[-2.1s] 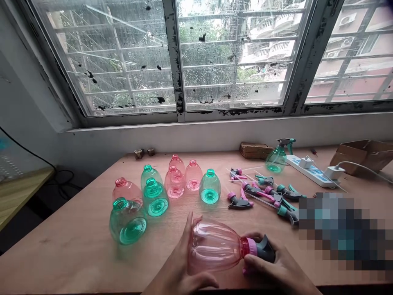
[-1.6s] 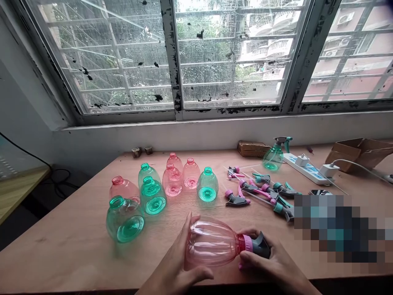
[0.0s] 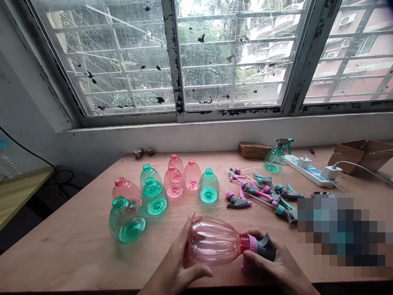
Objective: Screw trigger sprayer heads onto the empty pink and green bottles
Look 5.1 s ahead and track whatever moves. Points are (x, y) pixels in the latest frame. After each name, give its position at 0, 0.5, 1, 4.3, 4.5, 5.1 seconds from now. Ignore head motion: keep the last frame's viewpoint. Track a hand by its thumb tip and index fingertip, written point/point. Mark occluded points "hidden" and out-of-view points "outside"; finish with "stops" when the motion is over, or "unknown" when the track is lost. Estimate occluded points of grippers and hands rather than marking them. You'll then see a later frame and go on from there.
pink bottle with pink and grey trigger sprayer: (221, 242) (222, 245) (222, 246) (231, 229) (228, 235) (225, 237)
left hand: (211, 270)/(194, 214) (211, 271)/(194, 214) (210, 279)/(196, 215) (196, 211)/(193, 206) (206, 226)/(207, 215) (214, 250)/(198, 214)
right hand: (243, 252)/(240, 240) (244, 251)/(242, 239) (244, 252)/(242, 241) (253, 239)/(252, 230) (251, 242)/(249, 234) (246, 245)/(243, 238)

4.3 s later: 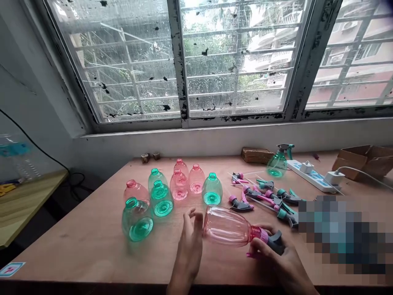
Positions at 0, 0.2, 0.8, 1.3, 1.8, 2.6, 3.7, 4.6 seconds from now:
pink bottle with pink and grey trigger sprayer: (233, 229) (230, 234) (227, 237) (227, 237) (227, 234) stops
left hand: (200, 210)/(198, 206) (210, 224)/(210, 215) (217, 247)/(203, 214) (221, 254)/(201, 215) (220, 251)/(201, 214) (220, 250)/(203, 215) (220, 247)/(201, 213) (224, 261)/(200, 214)
right hand: (254, 238)/(253, 231) (252, 241)/(250, 234) (247, 243)/(245, 238) (247, 244)/(245, 235) (247, 243)/(246, 236) (248, 243)/(247, 236) (246, 242)/(245, 237) (244, 242)/(244, 238)

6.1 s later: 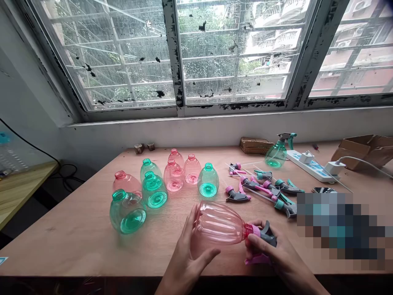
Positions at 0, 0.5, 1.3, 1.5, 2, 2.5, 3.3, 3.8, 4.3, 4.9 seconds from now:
pink bottle with pink and grey trigger sprayer: (227, 225) (227, 227) (227, 229) (224, 233) (226, 232) (224, 233) (224, 232) stops
left hand: (214, 244)/(197, 205) (217, 249)/(197, 206) (218, 253)/(198, 208) (222, 259)/(195, 207) (220, 257)/(197, 206) stops

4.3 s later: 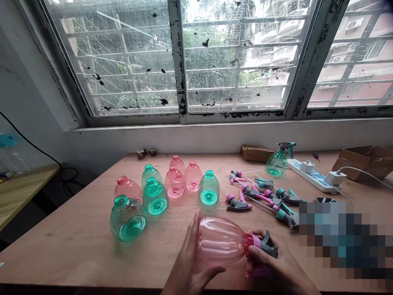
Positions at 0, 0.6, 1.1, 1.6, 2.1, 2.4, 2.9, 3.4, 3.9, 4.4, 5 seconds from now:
left hand: (219, 265)/(197, 215) (220, 266)/(196, 215) (222, 270)/(197, 215) (221, 268)/(198, 215) (219, 264)/(196, 215) (222, 271)/(197, 215) (222, 275)/(196, 215) (222, 269)/(199, 216) (220, 266)/(199, 215) (219, 263)/(199, 215) (217, 260)/(198, 215)

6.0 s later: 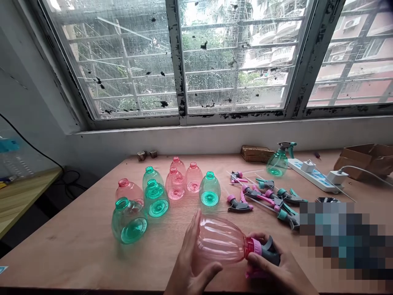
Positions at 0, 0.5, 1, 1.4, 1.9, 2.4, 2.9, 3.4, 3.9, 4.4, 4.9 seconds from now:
left hand: (219, 264)/(199, 216) (217, 266)/(200, 218) (217, 263)/(199, 217) (216, 257)/(200, 217) (214, 255)/(200, 218) (211, 253)/(202, 220) (211, 251)/(204, 220) (212, 254)/(203, 228) (209, 251)/(204, 218) (212, 257)/(204, 220) (213, 259)/(202, 218)
right hand: (247, 252)/(247, 243) (250, 249)/(249, 239) (247, 251)/(247, 241) (247, 249)/(248, 241) (249, 249)/(248, 240) (251, 245)/(249, 243) (251, 245)/(249, 244) (253, 245)/(251, 244) (254, 246)/(251, 242) (255, 248)/(251, 244) (251, 253)/(250, 247)

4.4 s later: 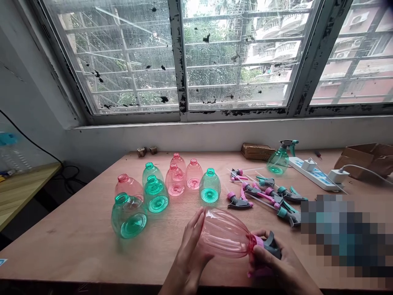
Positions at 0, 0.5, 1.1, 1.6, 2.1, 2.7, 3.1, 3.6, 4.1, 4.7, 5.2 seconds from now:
pink bottle with pink and grey trigger sprayer: (232, 235) (229, 236) (231, 245) (251, 203) (297, 163) (294, 169) stops
empty green bottle: (210, 186) (210, 186) (210, 186) (210, 186) (210, 186) (210, 186) (210, 186) (208, 224) (215, 224) (217, 226) (203, 225)
green and grey trigger sprayer head: hidden hidden hidden hidden hidden hidden (321, 222) (321, 222) (321, 222) (315, 223) (302, 220)
left hand: (211, 252)/(203, 216) (212, 254)/(202, 214) (220, 267)/(202, 217) (212, 243)/(200, 209) (209, 237)/(200, 210) (211, 242)/(204, 214) (211, 243)/(205, 215) (214, 243)/(185, 206) (218, 249)/(194, 212) (219, 252)/(195, 212) (187, 234)/(181, 211)
right hand: (254, 244)/(251, 240) (251, 249)/(249, 243) (254, 244)/(255, 240) (286, 208)/(285, 198) (303, 146)/(306, 145) (301, 145)/(315, 142) (218, 180)/(222, 164) (217, 209)/(219, 185) (261, 221)/(271, 204) (311, 224)/(310, 208) (309, 213)/(302, 203)

